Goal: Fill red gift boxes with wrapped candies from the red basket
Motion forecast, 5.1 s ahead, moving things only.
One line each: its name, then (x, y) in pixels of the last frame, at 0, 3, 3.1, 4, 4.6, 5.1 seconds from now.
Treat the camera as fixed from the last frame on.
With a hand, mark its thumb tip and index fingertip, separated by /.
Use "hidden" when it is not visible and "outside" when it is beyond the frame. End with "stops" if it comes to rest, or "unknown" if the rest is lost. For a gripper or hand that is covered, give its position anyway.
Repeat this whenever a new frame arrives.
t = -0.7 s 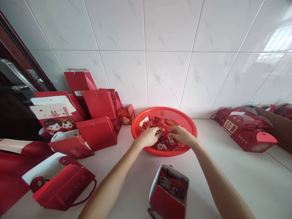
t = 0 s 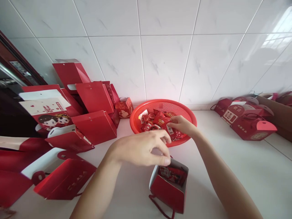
red gift box with cord handles: (169, 185) hidden (164, 181) (163, 174) (156, 182) (156, 183)
right hand: (167, 124)/(172, 128) (183, 145)/(175, 134) (189, 150)/(175, 124) (182, 156)/(174, 157) (172, 174)/(166, 176) (170, 191)/(161, 172)

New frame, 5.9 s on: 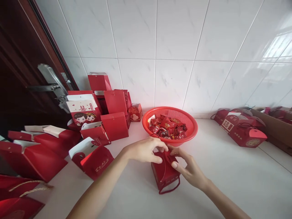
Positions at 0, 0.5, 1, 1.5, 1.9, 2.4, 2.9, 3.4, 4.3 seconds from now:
red gift box with cord handles: (165, 169) (165, 172) (166, 172) (167, 167) (167, 167) (167, 166) (168, 167) (168, 167) (169, 165)
left hand: (161, 162)/(167, 153) (161, 167)/(170, 150) (165, 168)/(164, 154) (166, 161)/(165, 153) (165, 169)/(165, 155) (166, 167)/(164, 155) (170, 169)/(164, 155) (167, 167)/(165, 157) (168, 163)/(170, 152)
right hand: (170, 162)/(169, 157) (171, 162)/(168, 159) (177, 157)/(173, 151) (171, 169)/(167, 150) (172, 164)/(170, 149) (171, 165)/(167, 150) (172, 164)/(168, 151) (173, 164)/(168, 152) (178, 151)/(177, 149)

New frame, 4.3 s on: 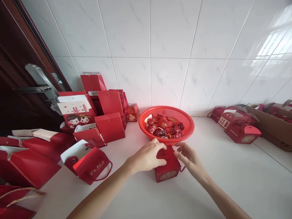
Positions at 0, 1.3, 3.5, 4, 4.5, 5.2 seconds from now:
red gift box with cord handles: (167, 164) (180, 159) (258, 142) stops
left hand: (165, 163)/(167, 151) (173, 151)/(173, 131) (178, 175)/(182, 176) (178, 175)/(182, 176) (170, 182)/(174, 180) (83, 147)/(85, 143)
right hand: (174, 150)/(174, 148) (175, 140)/(177, 144) (270, 126)/(266, 129) unknown

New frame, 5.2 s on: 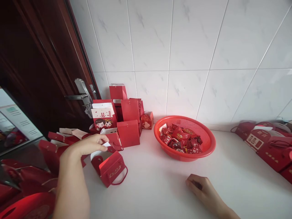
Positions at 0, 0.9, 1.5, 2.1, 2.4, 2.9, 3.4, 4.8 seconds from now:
red gift box with white lining: (108, 165) (181, 174) (184, 183) (181, 181) (176, 184) (177, 181) (175, 191) (179, 181)
left hand: (107, 149)/(108, 145) (169, 154)/(171, 157) (167, 179)/(183, 179) (190, 195)/(185, 162) (183, 212)/(177, 161) (187, 193)/(181, 158) (174, 211)/(170, 161) (175, 163)/(177, 157)
right hand: (185, 180)/(192, 190) (204, 170)/(193, 165) (202, 178)/(196, 165) (202, 178)/(193, 172) (192, 180)/(186, 179) (194, 194)/(190, 180) (192, 203)/(190, 185) (188, 149)/(186, 139)

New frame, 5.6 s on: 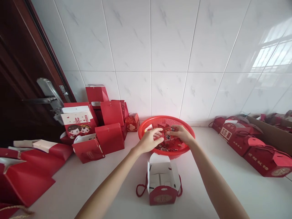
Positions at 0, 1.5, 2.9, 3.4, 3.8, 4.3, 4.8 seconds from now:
bunch of red wrapped candies: (166, 133) (163, 130) (163, 129) (162, 131) (160, 131) (156, 130) (157, 131)
left hand: (163, 139)/(164, 131) (159, 132)/(161, 129) (162, 127)/(162, 126) (159, 130)/(160, 124) (161, 125)/(161, 130) (157, 125)/(159, 124) (158, 125)/(159, 125)
right hand: (165, 132)/(167, 132) (166, 131)/(166, 124) (167, 127)/(170, 128) (166, 130)/(168, 127) (163, 130)/(165, 128) (172, 138)/(169, 138) (178, 145)/(166, 138)

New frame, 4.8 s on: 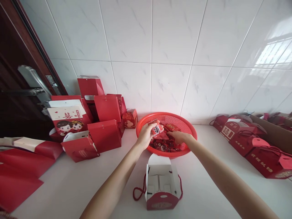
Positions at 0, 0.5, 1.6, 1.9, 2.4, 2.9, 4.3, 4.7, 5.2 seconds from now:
right hand: (178, 144)/(165, 136) (175, 139)/(171, 138) (171, 150)/(169, 144) (168, 154)/(174, 149) (173, 158)/(171, 155) (173, 155)/(173, 157) (168, 138)/(166, 137) (172, 149)/(172, 145) (171, 146)/(168, 140)

